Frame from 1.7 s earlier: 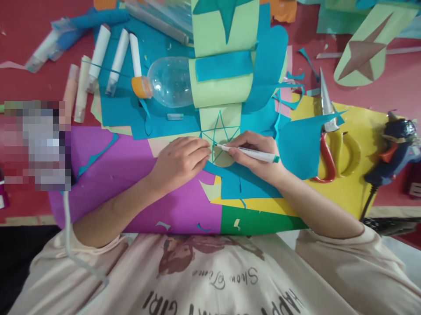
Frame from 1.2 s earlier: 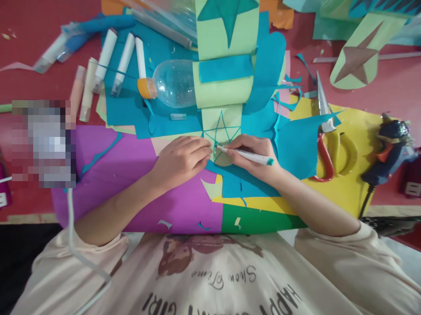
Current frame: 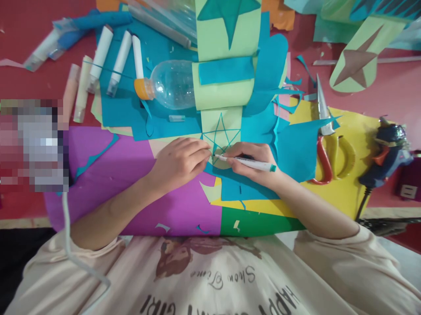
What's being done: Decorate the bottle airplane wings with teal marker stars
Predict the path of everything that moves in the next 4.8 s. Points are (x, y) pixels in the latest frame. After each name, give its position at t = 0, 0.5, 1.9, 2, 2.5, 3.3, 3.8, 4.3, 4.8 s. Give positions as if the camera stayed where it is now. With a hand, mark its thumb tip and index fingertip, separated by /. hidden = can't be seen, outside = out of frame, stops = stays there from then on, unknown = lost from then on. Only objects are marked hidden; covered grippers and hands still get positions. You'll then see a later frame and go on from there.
right hand: (223, 161)/(224, 164) (227, 158)/(228, 161) (224, 159)/(225, 162) (224, 160)/(225, 163) (225, 161)/(229, 167) (225, 161)/(230, 167) (225, 156)/(225, 160) (229, 151)/(230, 157) (229, 152)/(229, 158)

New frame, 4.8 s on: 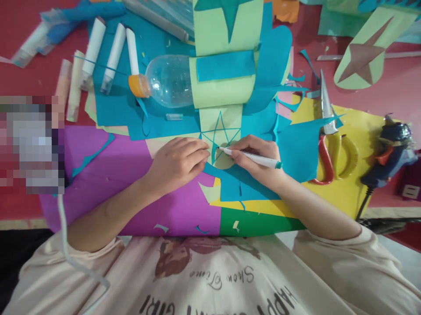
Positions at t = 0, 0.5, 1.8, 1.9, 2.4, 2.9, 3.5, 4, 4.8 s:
right hand: (228, 152)/(229, 158) (226, 158)/(227, 163) (226, 159)/(232, 167) (225, 159)/(231, 166) (229, 150)/(233, 157) (230, 151)/(233, 158) (227, 158)/(233, 166) (227, 155)/(235, 164) (230, 151)/(237, 160)

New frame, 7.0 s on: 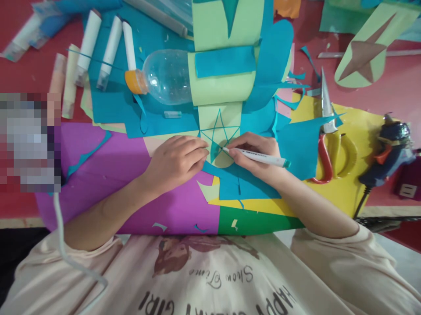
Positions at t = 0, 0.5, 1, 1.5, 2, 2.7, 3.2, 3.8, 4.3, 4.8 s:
white marker with teal end: (256, 157) (253, 158) (254, 158) (255, 160) (266, 152) (258, 137) (259, 136) (259, 137) (262, 136) (258, 138)
left hand: (205, 154)/(207, 157) (205, 154)/(207, 157) (205, 155)/(208, 157) (205, 154)/(207, 157) (206, 154)/(207, 157) (210, 161)/(216, 155) stops
right hand: (226, 152)/(226, 154) (224, 154)/(227, 159) (225, 152)/(229, 159) (226, 153)/(230, 161) (233, 146)/(238, 152) (222, 135)/(238, 146) (225, 137)/(239, 146) stops

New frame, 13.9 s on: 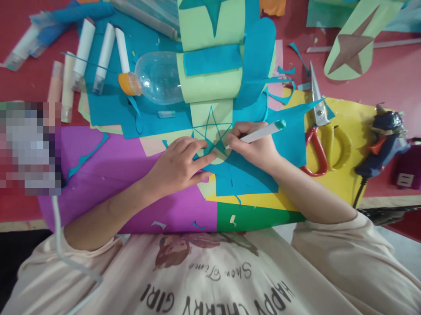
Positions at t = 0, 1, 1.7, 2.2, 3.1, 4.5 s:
white marker with teal end: (257, 135) (264, 127) (247, 135) (240, 136) (241, 138) (243, 134)
left hand: (211, 175)/(214, 156) (212, 172)/(212, 156) (204, 156)/(206, 155) stops
right hand: (225, 137)/(239, 146) (242, 122)/(231, 143) (222, 133)/(220, 129) (217, 135)/(218, 133) (218, 136)/(216, 139) (222, 131)/(220, 132)

